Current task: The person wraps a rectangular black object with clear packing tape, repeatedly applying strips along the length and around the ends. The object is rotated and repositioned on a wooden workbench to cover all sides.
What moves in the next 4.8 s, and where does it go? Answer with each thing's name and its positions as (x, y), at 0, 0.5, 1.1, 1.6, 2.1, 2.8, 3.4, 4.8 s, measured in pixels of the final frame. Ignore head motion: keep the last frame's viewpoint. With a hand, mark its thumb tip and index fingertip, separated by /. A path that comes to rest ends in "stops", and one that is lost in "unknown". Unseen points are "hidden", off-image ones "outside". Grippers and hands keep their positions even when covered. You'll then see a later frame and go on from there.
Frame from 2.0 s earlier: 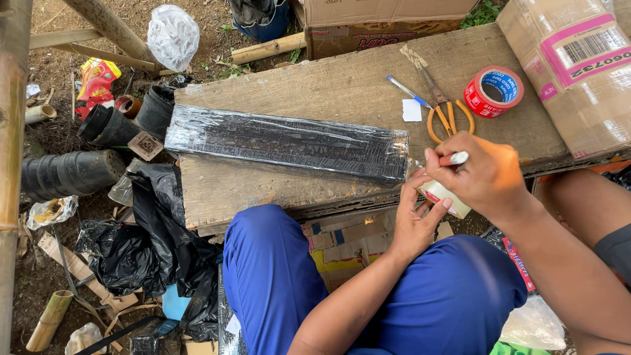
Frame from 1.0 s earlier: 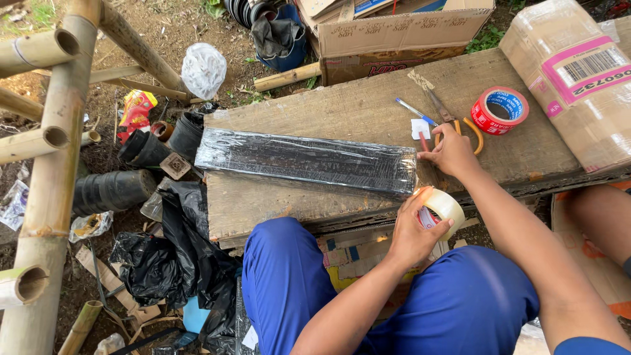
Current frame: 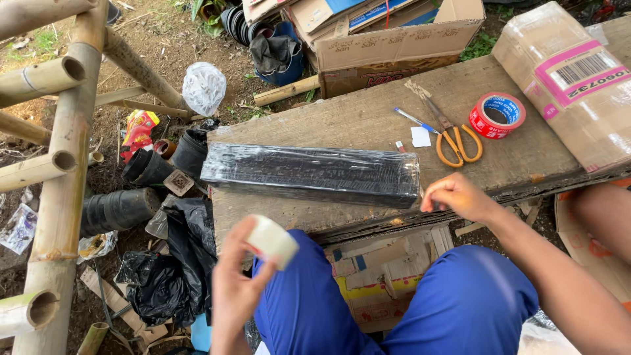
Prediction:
black plastic-wrapped rectangular package: (311, 175) (311, 175) (312, 171) (303, 139) (323, 187) (311, 185) (305, 165) (305, 105)
clear packing tape roll: (270, 242) (214, 241) (211, 224) (204, 239) stops
left hand: (275, 260)/(256, 221) (255, 250)/(240, 217) (267, 202)/(239, 188) (284, 186)/(283, 158) (292, 179)/(289, 165) (280, 196)/(313, 179) (299, 202)/(301, 170) (287, 196)/(289, 174)
right hand: (431, 196)/(421, 209) (392, 179)/(384, 140) (323, 197)/(308, 140) (356, 179)/(336, 135) (325, 181)/(326, 148) (319, 184)/(319, 151) (308, 213)/(319, 124) (307, 208)/(355, 126)

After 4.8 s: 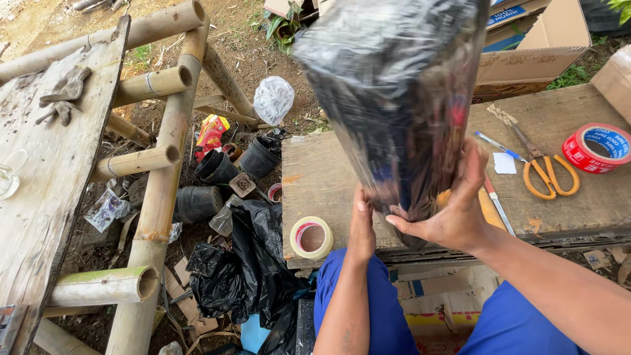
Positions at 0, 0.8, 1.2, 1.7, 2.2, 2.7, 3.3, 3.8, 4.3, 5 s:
black plastic-wrapped rectangular package: (402, 118) (363, 135) (437, 182) (441, 181) (432, 211) (433, 207) (419, 207) stops
clear packing tape roll: (312, 238) (312, 238) (312, 238) (312, 238) (312, 238) (284, 236) (320, 206) (328, 216) (326, 229) (280, 181)
left hand: (361, 205)/(360, 184) (312, 227)/(302, 188) (281, 213)/(303, 181) (292, 205)/(303, 187) (254, 215)/(251, 209) (277, 242)/(270, 230) (326, 216)/(311, 201) (316, 217)/(315, 209) (289, 215)/(289, 216) (292, 160)/(297, 166)
right hand: (392, 219)/(468, 143) (408, 214)/(444, 124) (422, 226)/(383, 165) (415, 228)/(374, 177) (384, 240)/(362, 168) (376, 229)/(358, 165) (362, 238)/(345, 172) (355, 244)/(346, 213) (340, 259)/(342, 230) (301, 189)/(307, 174)

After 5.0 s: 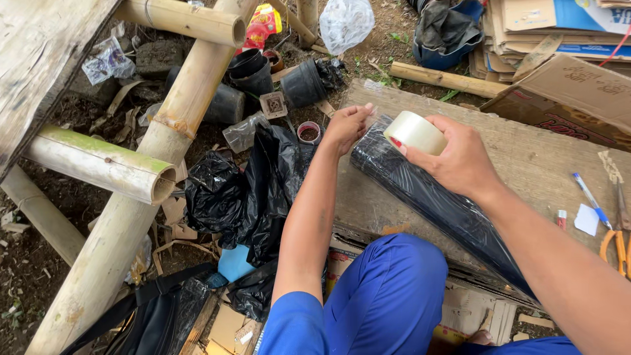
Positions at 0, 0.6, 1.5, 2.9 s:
black plastic-wrapped rectangular package: (452, 212) (454, 207) (461, 225) (424, 217)
clear packing tape roll: (415, 136) (409, 134) (544, 190) (629, 327)
left hand: (371, 105)/(372, 115) (375, 97)/(380, 100) (400, 110)/(397, 120) (390, 110)/(387, 117)
right hand: (403, 151)/(414, 135) (401, 152)/(414, 136) (517, 213)/(524, 187) outside

